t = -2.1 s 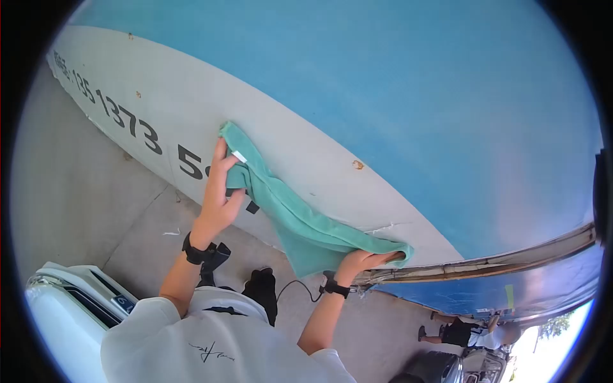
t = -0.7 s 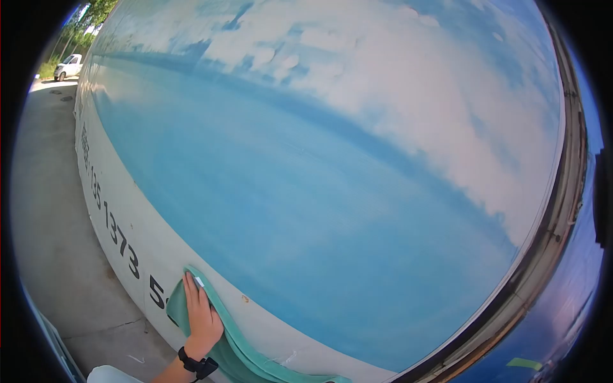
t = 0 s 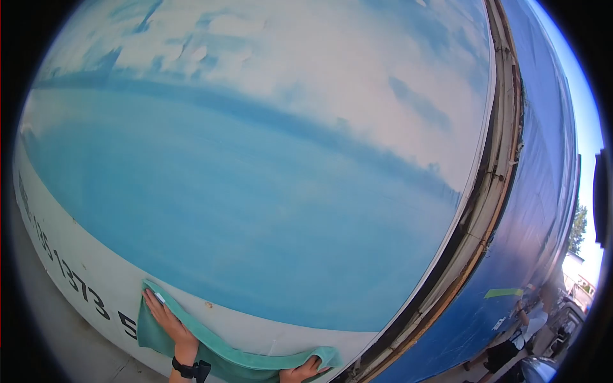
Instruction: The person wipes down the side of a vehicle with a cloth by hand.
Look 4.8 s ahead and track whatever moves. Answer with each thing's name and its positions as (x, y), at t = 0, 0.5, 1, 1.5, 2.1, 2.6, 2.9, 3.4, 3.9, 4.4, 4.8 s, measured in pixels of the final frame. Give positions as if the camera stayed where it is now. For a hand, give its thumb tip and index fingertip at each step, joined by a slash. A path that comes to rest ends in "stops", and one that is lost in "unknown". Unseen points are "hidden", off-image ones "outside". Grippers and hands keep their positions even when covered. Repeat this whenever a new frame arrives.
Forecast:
green cloth: (238, 364) (240, 360) (233, 360) (245, 365) (237, 356) (239, 368) (260, 369) (254, 366) (251, 365) (258, 365) (252, 366)
left hand: (185, 313)/(159, 292) (201, 329)/(177, 313) (211, 337)/(187, 321) (214, 335)/(196, 315) (215, 337)/(201, 313) (212, 341)/(199, 315) (204, 341)/(192, 316) (213, 345)/(191, 317) (212, 348)/(194, 318) stops
right hand: (301, 353)/(316, 348) (265, 346)/(270, 332) (254, 347)/(259, 335) (269, 348)/(278, 336) (246, 349)/(265, 336) (256, 351)/(280, 338) (311, 352)/(338, 345) (290, 352)/(312, 344) (280, 350)/(301, 341) (287, 348)/(314, 340) (278, 350)/(305, 341)

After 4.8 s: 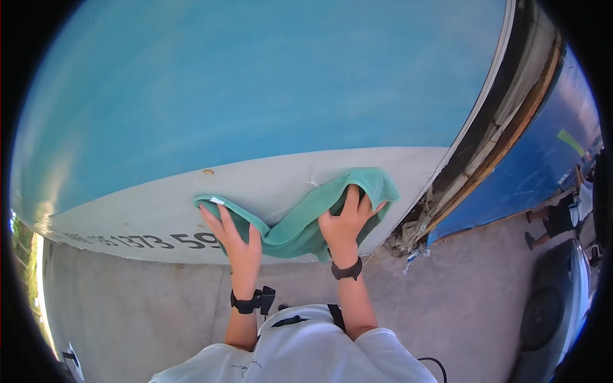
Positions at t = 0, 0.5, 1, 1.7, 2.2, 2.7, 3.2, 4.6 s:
green cloth: (296, 230) (294, 234) (286, 235) (287, 236) (293, 226) (286, 222) (284, 205) (280, 230)
left hand: (250, 224)/(217, 199) (252, 226)/(221, 201) (247, 230)/(219, 203) (258, 229)/(226, 201) (271, 216)/(239, 187) (270, 213)/(237, 186) (272, 198)/(239, 169) (224, 205)/(199, 192)
right hand: (324, 197)/(353, 176) (318, 198)/(343, 182) (317, 194)/(326, 186) (309, 191)/(337, 178) (313, 180)/(324, 171) (318, 180)/(332, 165) (315, 178)/(319, 164) (363, 204)/(389, 190)

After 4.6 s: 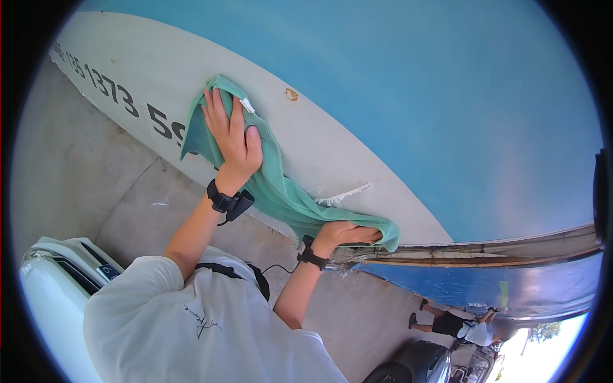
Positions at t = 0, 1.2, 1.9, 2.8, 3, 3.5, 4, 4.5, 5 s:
green cloth: (283, 191) (292, 202) (282, 180) (269, 187) (273, 175) (274, 140) (302, 165) (354, 173) (335, 171)
left hand: (252, 127)/(237, 93) (253, 131)/(238, 100) (303, 176)/(311, 161) (279, 111)/(279, 69) (279, 120)/(289, 85) (213, 43)/outside (209, 42)/outside (271, 43)/outside (290, 54)/outside
right hand: (358, 220)/(382, 223) (372, 229)/(375, 226) (307, 196)/(309, 191) (346, 231)/(361, 220) (341, 230)/(355, 221) (348, 241)/(375, 233) (376, 244)/(398, 229) (430, 216)/(462, 211) (373, 197)/(406, 188)

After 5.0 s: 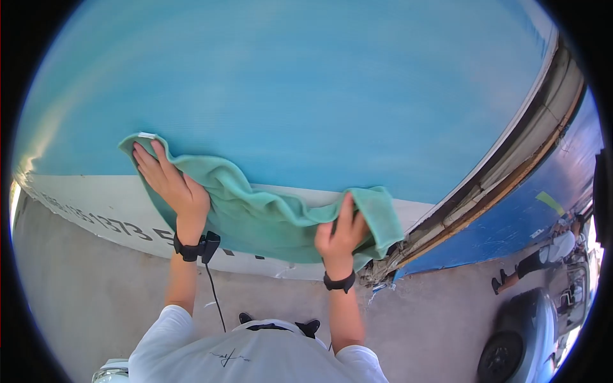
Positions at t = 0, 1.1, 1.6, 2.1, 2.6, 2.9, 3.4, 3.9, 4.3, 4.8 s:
green cloth: (268, 218) (178, 229) (178, 241) (172, 245) (180, 241) (220, 255) (282, 264) (293, 247) (291, 248) (275, 234)
left hand: (195, 165)/(164, 136) (106, 184)/(91, 174) (129, 216)/(116, 212) (132, 217)/(117, 206) (134, 218)/(121, 206) (169, 226)/(154, 211) (229, 237)/(213, 217) (219, 215)/(201, 192) (226, 214)/(202, 195) (206, 204)/(176, 178)
right hand: (328, 216)/(348, 193) (250, 264)/(239, 246) (234, 266)/(230, 249) (228, 263)/(235, 248) (241, 263)/(254, 245) (273, 262)/(287, 245) (334, 259)/(350, 245) (374, 235)/(398, 223) (364, 241)/(385, 230) (359, 236)/(380, 228)

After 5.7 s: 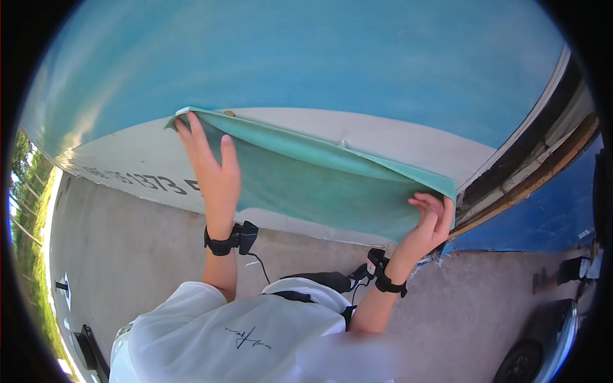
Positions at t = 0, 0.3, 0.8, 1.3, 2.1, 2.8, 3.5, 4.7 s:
green cloth: (316, 177) (309, 180) (287, 176) (288, 178) (293, 212) (295, 214) (297, 214) (288, 185)
left hand: (224, 137)/(191, 112) (221, 140)/(188, 115) (211, 148)/(180, 121) (213, 150)/(181, 122) (248, 179)/(219, 152) (252, 180)/(222, 155) (253, 177)/(221, 153) (215, 139)/(190, 101)
right hand: (435, 206)/(441, 187) (433, 207)/(429, 195) (432, 202)/(415, 198) (423, 196)/(408, 198) (352, 182)/(346, 188) (348, 182)/(343, 190) (351, 184)/(345, 190) (397, 189)/(383, 195)

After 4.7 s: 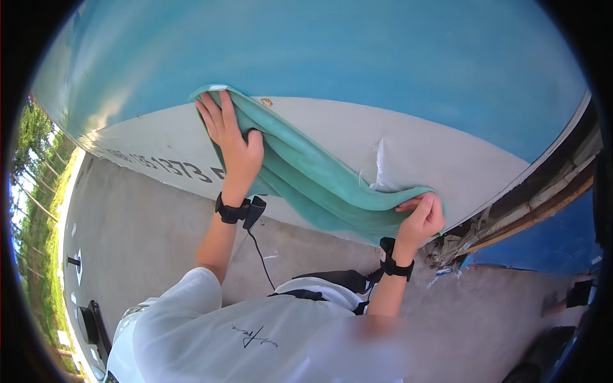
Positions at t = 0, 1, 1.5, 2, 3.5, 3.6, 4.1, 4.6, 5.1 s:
green cloth: (321, 182) (323, 176) (330, 169) (335, 179) (327, 174) (331, 191) (338, 187) (336, 181) (343, 195)
left hand: (247, 129)/(224, 88) (260, 123)/(211, 93) (255, 135)/(212, 102) (234, 140)/(215, 109) (251, 95)/(222, 59) (287, 126)/(285, 91) (277, 112)/(268, 73) (256, 109)/(235, 75) (270, 148)/(252, 123)
right hand: (429, 195)/(414, 201) (448, 199)/(432, 200) (445, 199)/(441, 185) (454, 212)/(445, 208) (426, 198)/(450, 179) (427, 199)/(445, 181) (421, 203)/(431, 188) stops

